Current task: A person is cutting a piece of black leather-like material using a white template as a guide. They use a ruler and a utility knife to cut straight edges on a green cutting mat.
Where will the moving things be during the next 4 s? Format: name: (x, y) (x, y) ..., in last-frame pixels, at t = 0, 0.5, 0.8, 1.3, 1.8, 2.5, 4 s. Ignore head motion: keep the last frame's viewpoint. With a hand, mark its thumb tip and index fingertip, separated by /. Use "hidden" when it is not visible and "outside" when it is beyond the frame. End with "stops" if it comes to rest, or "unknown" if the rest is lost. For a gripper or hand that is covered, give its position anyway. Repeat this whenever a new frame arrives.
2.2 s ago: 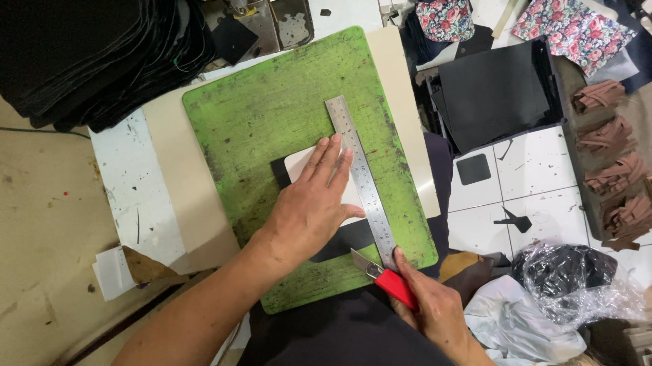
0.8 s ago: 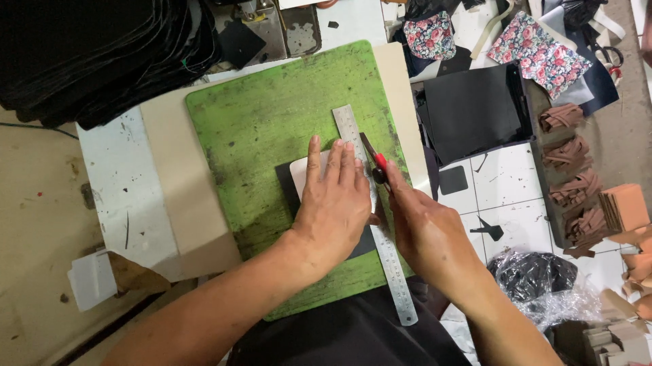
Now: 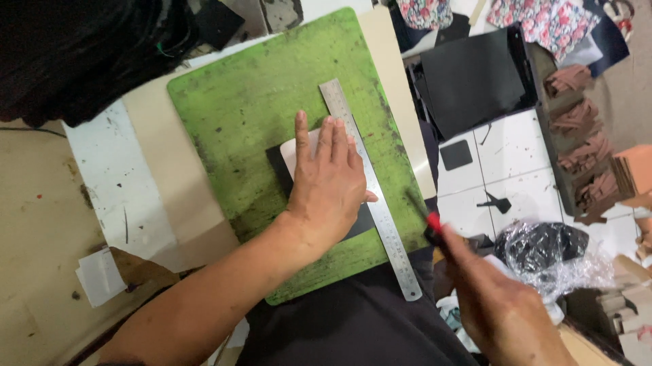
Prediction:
red utility knife: (433, 223) (368, 127) (391, 185) (435, 202) (373, 130) (428, 231) (418, 173)
left hand: (380, 195)/(350, 138) (356, 174)/(348, 138) (375, 189)/(352, 130) (380, 190)/(354, 134) (359, 168)/(353, 132) (382, 192)/(355, 135) (377, 190)/(351, 135)
right hand: (457, 286)/(439, 228) (386, 169)/(370, 122) (407, 237)/(398, 181) (451, 267)/(437, 205) (399, 177)/(377, 132) (462, 285)/(437, 213) (404, 201)/(422, 178)

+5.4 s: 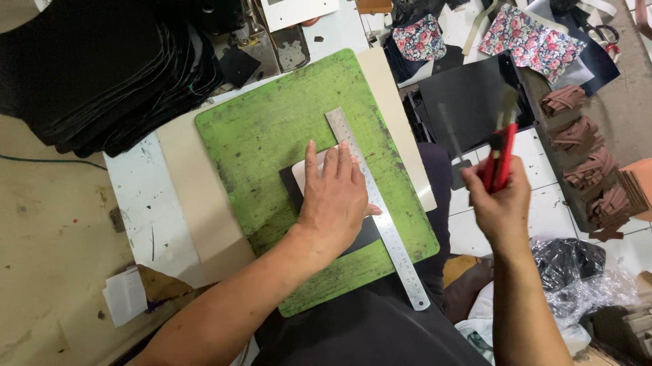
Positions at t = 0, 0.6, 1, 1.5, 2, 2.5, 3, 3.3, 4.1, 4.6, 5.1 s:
steel ruler: (378, 209) (381, 210) (383, 211) (448, 182) (455, 201) (487, 194) (540, 122) (496, 79) (423, 66) (408, 180) (406, 187)
red utility knife: (501, 147) (486, 188) (435, 253) (482, 253) (475, 265) (498, 264) (545, 184) (519, 128) (458, 105) (457, 241) (440, 249)
green cutting mat: (317, 183) (317, 183) (317, 183) (317, 183) (327, 190) (334, 187) (358, 191) (343, 201) (316, 207) stops
white square template: (334, 190) (334, 190) (334, 190) (334, 190) (334, 190) (352, 183) (366, 179) (348, 187) (313, 186) (312, 194) (312, 194)
black leather piece: (331, 204) (331, 204) (331, 204) (331, 204) (331, 204) (352, 198) (376, 190) (361, 191) (328, 187) (328, 193) (328, 193)
left hand: (379, 214)/(352, 164) (379, 218)/(355, 163) (384, 216)/(354, 169) (380, 210)/(354, 180) (284, 125)/(269, 100) (278, 118)/(255, 86) (266, 191)/(238, 161) (254, 252)/(231, 229) (247, 287)/(226, 271) (328, 219)/(314, 187) (348, 202)/(336, 172)
right hand: (464, 172)/(482, 165) (455, 201)/(462, 200) (399, 286)/(426, 267) (436, 269)/(449, 264) (429, 281)/(427, 269) (449, 268)/(447, 253) (486, 188)/(483, 179) (465, 146)/(457, 137) (415, 137)/(420, 117) (429, 262)/(442, 253) (423, 268)/(439, 235)

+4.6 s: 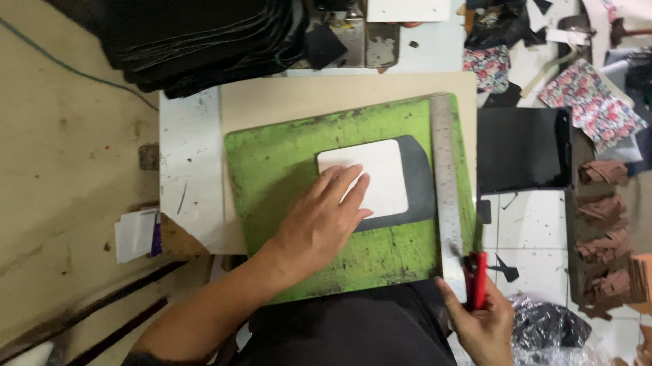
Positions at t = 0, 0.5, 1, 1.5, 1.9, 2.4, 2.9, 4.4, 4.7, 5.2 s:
steel ruler: (446, 198) (445, 205) (445, 198) (390, 192) stops
red utility knife: (478, 272) (460, 275) (457, 282) (396, 265) (431, 242) (396, 276) (399, 286) stops
left hand: (368, 213)/(365, 177) (388, 202)/(388, 169) (387, 205)/(384, 170) (384, 212)/(381, 164) (383, 210)/(379, 163) (388, 214)/(384, 159) stops
right hand: (443, 284)/(457, 279) (438, 289)/(463, 261) (430, 287)/(455, 255) (406, 280)/(409, 241) (423, 249)/(426, 237) (394, 285)/(413, 249) (405, 293)/(416, 261) stops

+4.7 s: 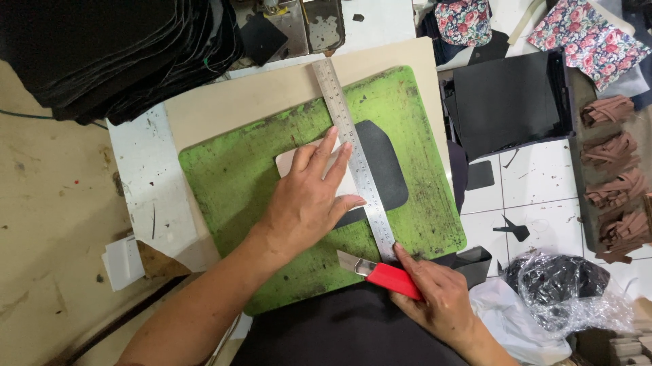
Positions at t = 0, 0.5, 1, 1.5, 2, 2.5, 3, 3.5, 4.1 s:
steel ruler: (363, 180) (364, 180) (364, 180) (363, 179) (364, 176) (364, 174) (369, 171) (370, 176) (367, 166)
red utility knife: (384, 274) (383, 273) (383, 273) (382, 271) (408, 193) (380, 157) (398, 203) (438, 225) (379, 152)
left hand: (362, 200)/(348, 144) (362, 199)/(349, 144) (362, 201)/(347, 144) (367, 203)/(346, 145) (374, 205)/(353, 148) (354, 192)/(357, 154) (377, 203)/(363, 147) (379, 206)/(362, 150) (367, 192)/(361, 148)
right hand: (392, 282)/(400, 248) (392, 284)/(399, 247) (392, 282)/(398, 247) (392, 283)/(397, 247) (413, 238)/(420, 190) (393, 206)/(385, 153) (420, 273)/(405, 205) (451, 299)/(443, 229) (398, 213)/(385, 158)

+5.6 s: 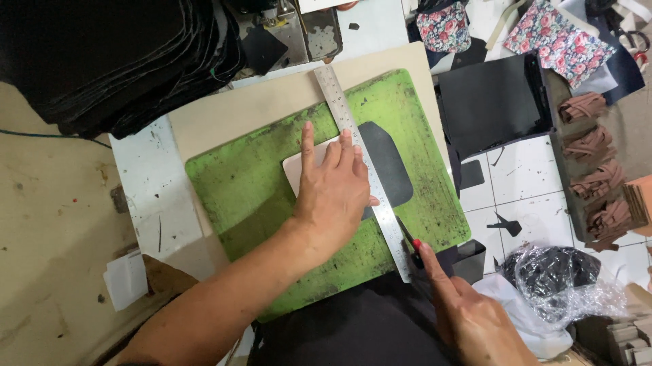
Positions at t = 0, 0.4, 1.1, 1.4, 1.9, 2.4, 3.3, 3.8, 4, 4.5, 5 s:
steel ruler: (369, 176) (365, 178) (368, 175) (369, 178) (369, 174) (370, 172) (384, 180) (478, 161) (521, 162) (617, 89) (571, 12)
red utility knife: (416, 245) (377, 142) (445, 197) (408, 143) (478, 128) (473, 159) (461, 235) (470, 247) (487, 249) (538, 177) (532, 85)
green cutting mat: (328, 193) (328, 193) (328, 193) (328, 193) (328, 193) (328, 193) (328, 193) (335, 194) (338, 192) (356, 170) (371, 171)
white square template: (331, 183) (331, 183) (331, 183) (331, 183) (331, 183) (331, 183) (331, 183) (331, 183) (337, 173) (350, 150) (349, 158)
black leather piece: (344, 184) (344, 184) (344, 184) (344, 184) (344, 184) (344, 184) (344, 184) (344, 184) (340, 180) (356, 155) (356, 158)
left hand: (375, 201)/(355, 155) (371, 198)/(354, 153) (379, 198)/(356, 145) (377, 197)/(356, 151) (378, 196)/(355, 149) (377, 195)/(354, 143) (363, 183)/(348, 159) (263, 133)/(254, 110) (259, 141)/(248, 115) (271, 164)/(256, 141) (295, 240)/(282, 213)
right hand: (449, 314)/(426, 246) (400, 191)/(382, 140) (432, 226)/(438, 213) (392, 178)/(404, 164) (447, 153)/(460, 146) (439, 176)/(442, 166) (430, 262)/(427, 255) (446, 263)/(443, 252) (458, 256)/(454, 239) (503, 177)/(503, 166) (494, 97)/(500, 81)

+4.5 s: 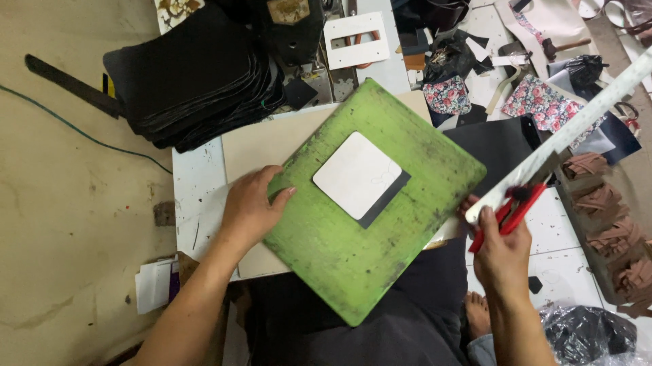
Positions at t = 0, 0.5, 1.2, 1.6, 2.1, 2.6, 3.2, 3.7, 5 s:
steel ruler: (565, 135) (521, 82) (436, 122) (396, 187) (392, 189) (363, 206) stops
red utility knife: (517, 206) (501, 133) (477, 168) (452, 253) (423, 274) (377, 298) (376, 292) (376, 294) (373, 298)
white square template: (357, 175) (356, 183) (337, 200) stops
black leather piece: (362, 180) (362, 184) (343, 199) stops
left hand: (293, 188)/(282, 171) (308, 253)/(298, 231) (318, 249)/(302, 218) (358, 216)/(350, 185) (358, 219)/(351, 188) (359, 221)/(352, 178) stops
right hand: (487, 206)/(487, 198) (473, 141)/(477, 130) (448, 189)/(454, 188) (427, 269)/(429, 255) (408, 288)/(420, 245) (389, 308)/(393, 266) (389, 304)/(394, 263) stops

